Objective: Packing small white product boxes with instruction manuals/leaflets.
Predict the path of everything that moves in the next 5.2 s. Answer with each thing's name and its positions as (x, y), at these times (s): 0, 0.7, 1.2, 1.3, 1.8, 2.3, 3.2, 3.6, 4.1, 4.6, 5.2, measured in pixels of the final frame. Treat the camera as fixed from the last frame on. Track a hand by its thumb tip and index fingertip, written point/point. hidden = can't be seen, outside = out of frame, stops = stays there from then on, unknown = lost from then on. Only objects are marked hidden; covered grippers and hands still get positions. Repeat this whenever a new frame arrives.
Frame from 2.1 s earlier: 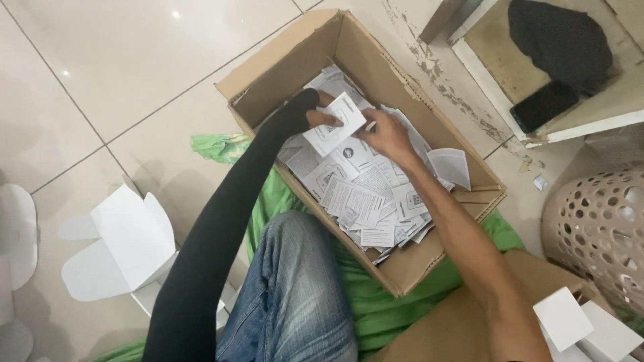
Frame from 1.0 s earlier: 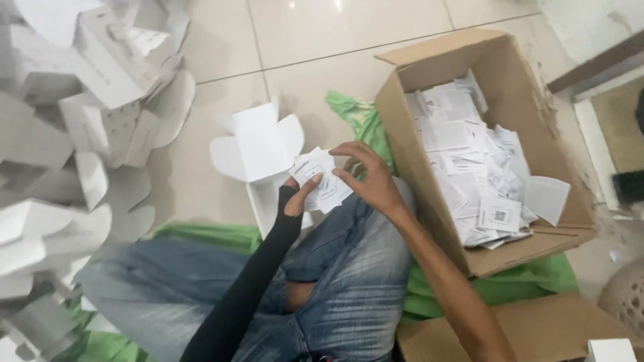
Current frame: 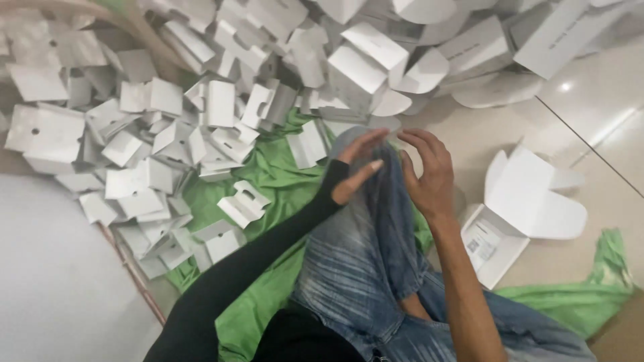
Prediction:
white product box: (505, 221) (505, 221) (505, 221) (505, 221) (505, 221) (494, 230) (496, 209) stops
white slotted cardboard insert: (309, 144) (272, 146) (422, 201) (464, 227) (501, 244) (498, 243) (489, 224) stops
white cardboard insert with round hole: (219, 244) (219, 244) (219, 244) (219, 244) (219, 244) (219, 244) (219, 244) (219, 244) (253, 200) (469, 256) (546, 245)
left hand: (378, 163)/(380, 128) (275, 155)/(270, 137) (405, 168)/(414, 158) (452, 192)/(466, 183) (489, 235)/(506, 225) (492, 241)/(503, 228) (269, 190)/(270, 177) (185, 215)/(174, 202) (180, 195)/(184, 178) (427, 246)/(473, 240) (516, 250)/(524, 206)
right hand: (404, 153)/(404, 134) (274, 143)/(267, 130) (435, 213)/(442, 178) (494, 238)/(506, 212) (521, 256)/(538, 243) (525, 251)/(536, 237) (323, 161)/(316, 147) (208, 211)/(193, 199) (261, 179)/(254, 162) (466, 244)/(443, 235) (565, 286)/(590, 233)

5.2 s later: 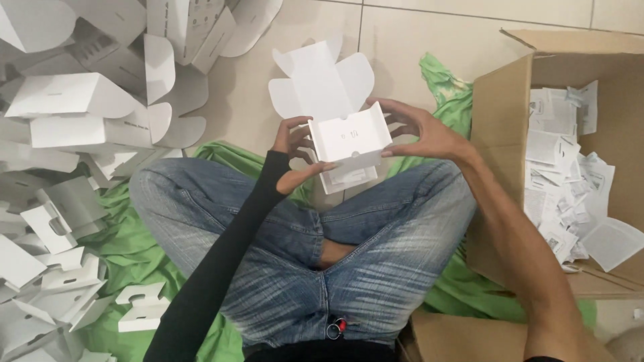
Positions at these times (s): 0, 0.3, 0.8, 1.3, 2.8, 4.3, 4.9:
white product box: (332, 121) (332, 121) (332, 121) (333, 101) (337, 132) outside hidden
white cardboard insert with round hole: (350, 138) (342, 133) (331, 131) (331, 111) hidden hidden hidden
left hand: (328, 165)/(309, 119) (324, 161)/(308, 122) (315, 142)/(281, 122) (304, 94)/(296, 67) (324, 169)/(308, 145) (352, 61)/outside (153, 53)/(131, 11)
right hand: (386, 160)/(371, 98) (371, 150)/(360, 101) (356, 129)/(368, 93) (364, 72)/(368, 38) (353, 164)/(363, 138) (359, 75)/(368, 27) (221, 57)/(216, 35)

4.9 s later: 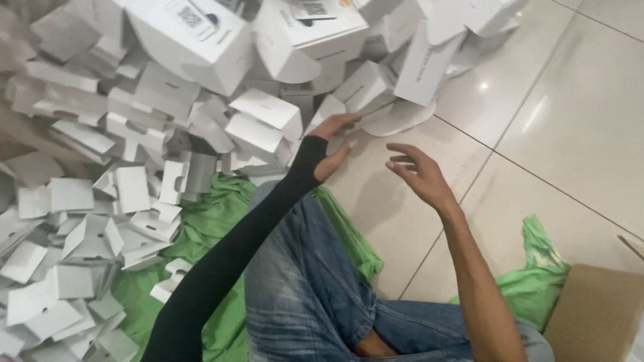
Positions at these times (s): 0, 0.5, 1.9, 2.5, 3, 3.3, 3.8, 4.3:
white product box: (320, 38) (320, 51) (423, 222) (409, 222) stops
left hand: (352, 145)/(358, 116) (300, 21)/(289, 4) (407, 181)/(400, 153) (515, 321)/(538, 286) outside outside outside outside
right hand: (389, 164)/(389, 145) (335, 58)/(354, 50) (434, 268)/(453, 252) outside outside outside outside outside

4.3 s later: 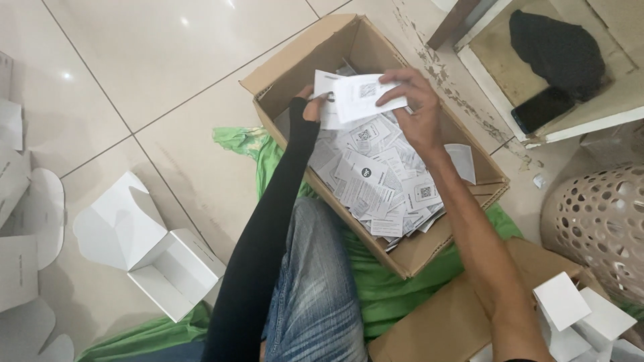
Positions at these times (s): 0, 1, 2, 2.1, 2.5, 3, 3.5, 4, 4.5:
bunch of printed leaflets: (352, 99) (259, 203) (167, 296) (170, 295) (178, 292) stops
white slotted cardboard insert: hidden hidden outside outside outside outside outside (159, 305) (144, 273)
left hand: (323, 97)/(325, 88) (231, 218)/(240, 207) (134, 358)/(94, 346) outside outside outside outside (122, 320)/(113, 309) (123, 296)/(101, 283)
right hand: (393, 102)/(382, 99) (325, 122)/(323, 106) (83, 358)/(58, 356) outside outside outside outside (154, 293)/(143, 283) (157, 278)/(149, 257)

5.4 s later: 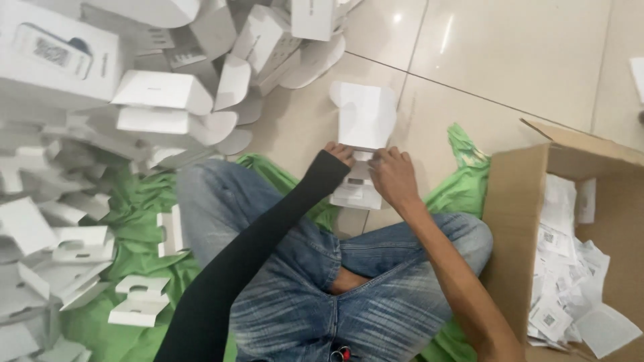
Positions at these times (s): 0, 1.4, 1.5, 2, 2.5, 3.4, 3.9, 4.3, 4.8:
white slotted cardboard insert: (359, 173) hidden hidden (351, 159) (351, 159) (351, 159) hidden hidden hidden
white cardboard insert with round hole: hidden hidden hidden (156, 353) (144, 341) (386, 263) (381, 194) (384, 172) (370, 179)
white cardboard insert with round hole: hidden outside outside (129, 358) hidden hidden hidden hidden hidden
left hand: (348, 167)/(348, 164) outside outside outside (133, 310)/(113, 287) (339, 270)/(362, 212) (354, 191)/(361, 147) (357, 177)/(358, 138) (350, 179)/(334, 143)
right hand: (373, 170)/(371, 163) (23, 348)/outside (14, 355)/outside (127, 335)/(116, 332) (163, 350)/(167, 311) (436, 268)/(407, 245) (411, 216)/(412, 173) (406, 187)/(407, 142) (383, 181)/(409, 148)

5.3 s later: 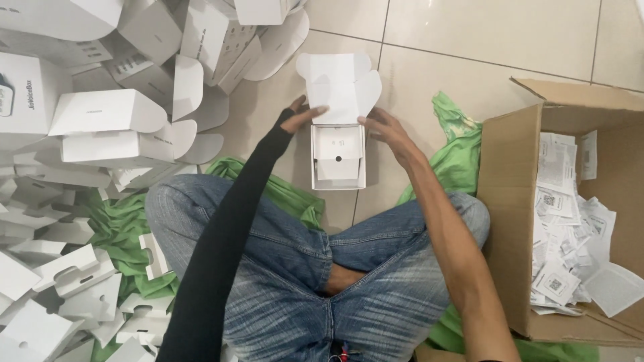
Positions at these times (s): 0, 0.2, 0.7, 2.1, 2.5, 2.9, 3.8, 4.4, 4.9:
white product box: (338, 131) (342, 120) (340, 139) (352, 160) (360, 149) (363, 150) outside hidden hidden
white product box: (109, 131) (109, 131) (109, 131) (109, 131) (109, 131) (109, 131) (109, 131) (109, 131) (171, 140)
left hand: (322, 111)/(301, 99) (323, 91)/(310, 62) (315, 137)/(316, 115) (334, 194)/(321, 172) (335, 161)/(326, 159) (339, 171)/(325, 158) (369, 129)/(372, 72) (97, 98)/(60, 59) (113, 162)/(92, 137)
right hand: (361, 121)/(368, 110) (379, 89)/(380, 74) (367, 139)/(366, 107) (364, 191)/(373, 170) (382, 166)/(393, 163) (375, 186)/(387, 169) (364, 151)/(369, 107) (192, 109)/(185, 83) (185, 169)/(143, 103)

